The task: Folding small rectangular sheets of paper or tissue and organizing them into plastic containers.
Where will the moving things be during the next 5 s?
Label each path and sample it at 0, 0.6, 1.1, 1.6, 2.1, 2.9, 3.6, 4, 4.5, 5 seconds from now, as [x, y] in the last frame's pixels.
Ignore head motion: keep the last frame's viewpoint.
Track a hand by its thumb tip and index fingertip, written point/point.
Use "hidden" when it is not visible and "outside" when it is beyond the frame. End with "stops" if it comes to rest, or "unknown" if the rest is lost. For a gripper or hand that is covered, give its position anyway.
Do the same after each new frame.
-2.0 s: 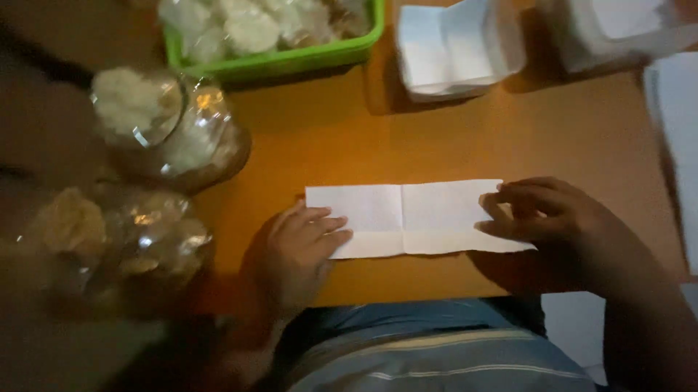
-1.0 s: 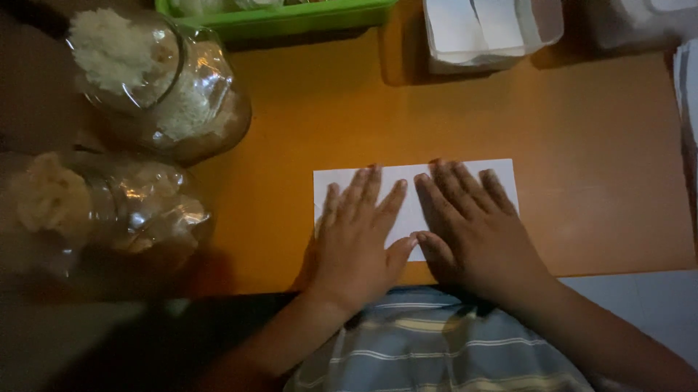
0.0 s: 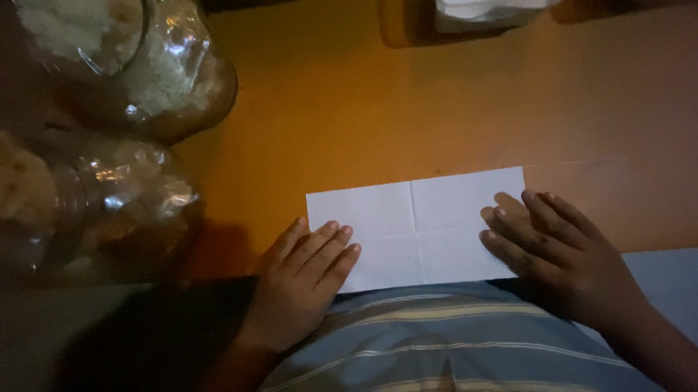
white paper sheet: [417, 232] [410, 206] [410, 199] [409, 201] [412, 197] [409, 163] [408, 159] [409, 154] [444, 151] [459, 147]
left hand: [343, 265]/[356, 250] [327, 235]/[328, 226] [321, 232]/[304, 239] [324, 231]/[299, 227] [411, 274]/[394, 205] [355, 220]/[333, 154] [330, 175]/[315, 169] [398, 149]/[389, 108] [439, 145]/[448, 110] [415, 159]/[431, 135]
right hand: [505, 269]/[486, 237] [520, 218]/[517, 182] [501, 199]/[509, 156] [504, 192]/[542, 132] [424, 271]/[410, 206] [467, 227]/[482, 157] [438, 217]/[415, 181] [428, 214]/[420, 175] [431, 221]/[420, 189] [481, 196]/[484, 117]

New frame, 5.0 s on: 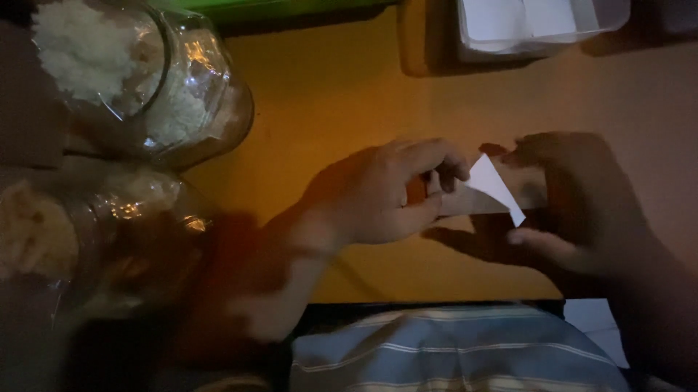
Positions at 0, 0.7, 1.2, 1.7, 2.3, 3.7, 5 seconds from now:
white paper sheet: [489, 187] [489, 184] [485, 182] [487, 179] [473, 180] outside outside
left hand: [443, 199]/[460, 176] [430, 189]/[423, 171] [436, 178]/[425, 164] [432, 170]/[424, 134] [431, 166]/[427, 132] outside outside
right hand: [509, 237]/[515, 155] [497, 197]/[521, 148] [468, 230]/[469, 179] [440, 261]/[433, 187] [473, 214]/[475, 159] [572, 16]/outside [522, 34]/[518, 6]

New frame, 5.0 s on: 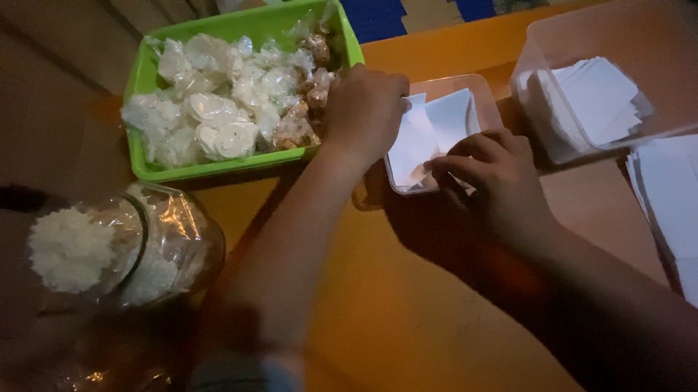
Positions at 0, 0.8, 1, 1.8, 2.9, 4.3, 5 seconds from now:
white paper sheet: [432, 137] [431, 136] [445, 148] stops
white paper sheet: [674, 207] [674, 207] [674, 207] [674, 207] [695, 234] [635, 272] [379, 318]
left hand: [404, 100]/[399, 99] [380, 128]/[389, 120] [401, 121]/[410, 104] [695, 297]/outside [679, 259]/outside [637, 257]/[654, 269] [337, 387]/[336, 371]
right hand: [441, 179]/[430, 163] [430, 177]/[432, 172] [443, 176]/[452, 147] outside outside outside [486, 339]/[462, 320]

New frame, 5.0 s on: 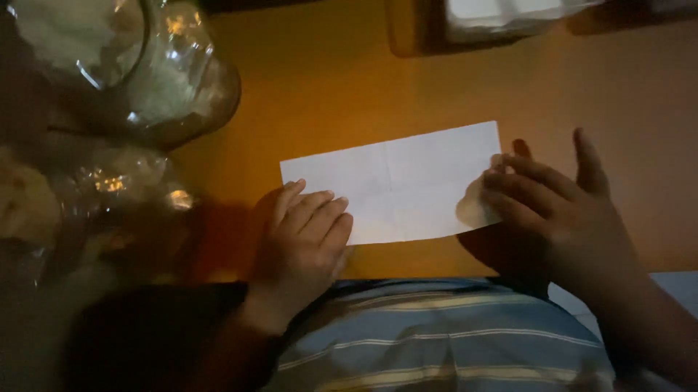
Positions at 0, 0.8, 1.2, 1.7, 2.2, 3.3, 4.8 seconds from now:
white paper sheet: [393, 188] [407, 188] [407, 190] [405, 209] [401, 227] [400, 210] [399, 210]
left hand: [347, 234]/[348, 220] [411, 232]/[398, 168] [357, 224]/[342, 158] [342, 283]/[339, 232] [319, 267]/[326, 254] [371, 265]/[375, 231] [331, 218]/[310, 198]
right hand: [505, 207]/[484, 187] [419, 222]/[415, 163] [438, 233]/[460, 158] [487, 289]/[484, 213] [487, 271]/[492, 240] [444, 273]/[441, 209] [426, 274]/[416, 200]

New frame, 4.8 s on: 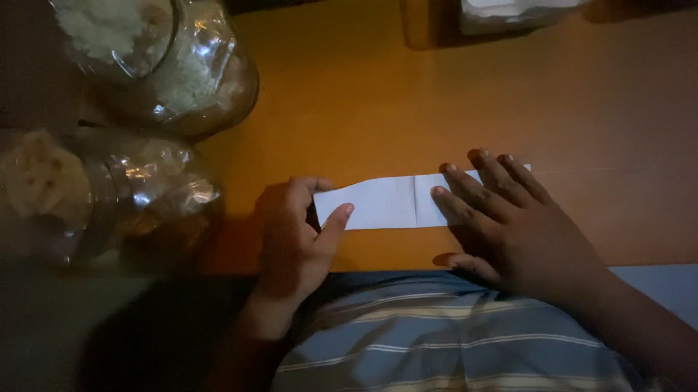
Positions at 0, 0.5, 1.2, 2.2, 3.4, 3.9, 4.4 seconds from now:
white paper sheet: [416, 201] [464, 207] [482, 198] [475, 192] [462, 209] [512, 96] outside
left hand: [348, 209]/[328, 189] [474, 212]/[456, 160] [417, 221]/[419, 194] [427, 239]/[421, 181] [422, 214]/[420, 186] [470, 53]/[496, 36] outside
right hand: [445, 264]/[434, 189] [446, 266]/[453, 211] [446, 265]/[448, 193] [423, 267]/[420, 206] [468, 237]/[476, 171] [548, 113]/[576, 86] outside

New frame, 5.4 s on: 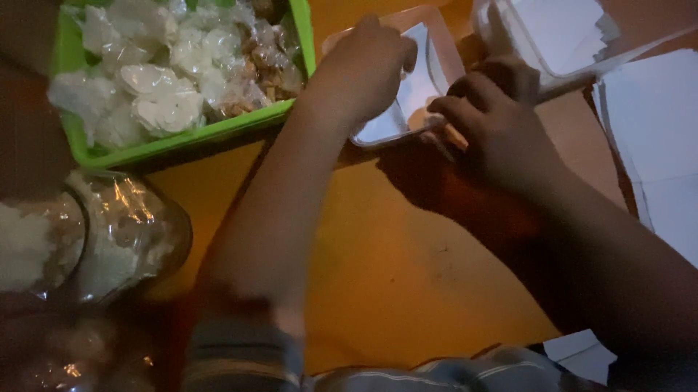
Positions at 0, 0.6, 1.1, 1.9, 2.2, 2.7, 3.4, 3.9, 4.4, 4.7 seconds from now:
white paper sheet: [409, 87] [426, 85] [400, 94] stops
white paper sheet: [660, 158] [660, 158] [660, 158] [660, 158] [658, 165] [670, 164] [465, 228] [368, 266] [371, 275] [374, 271]
left hand: [390, 69]/[407, 66] [409, 52]/[410, 53] [557, 220]/[572, 205] [671, 228]/outside [668, 208]/[692, 175] [662, 182]/outside [458, 255]/[465, 260] [348, 349]/[336, 350] [356, 344]/[334, 355] [379, 329]/[354, 275]
right hand: [430, 131]/[433, 101] [452, 155]/[462, 101] [663, 245]/[695, 205] [677, 244]/outside outside outside [610, 319]/[579, 287] [453, 310]/[439, 284] [441, 311]/[419, 272] [386, 330]/[370, 268]

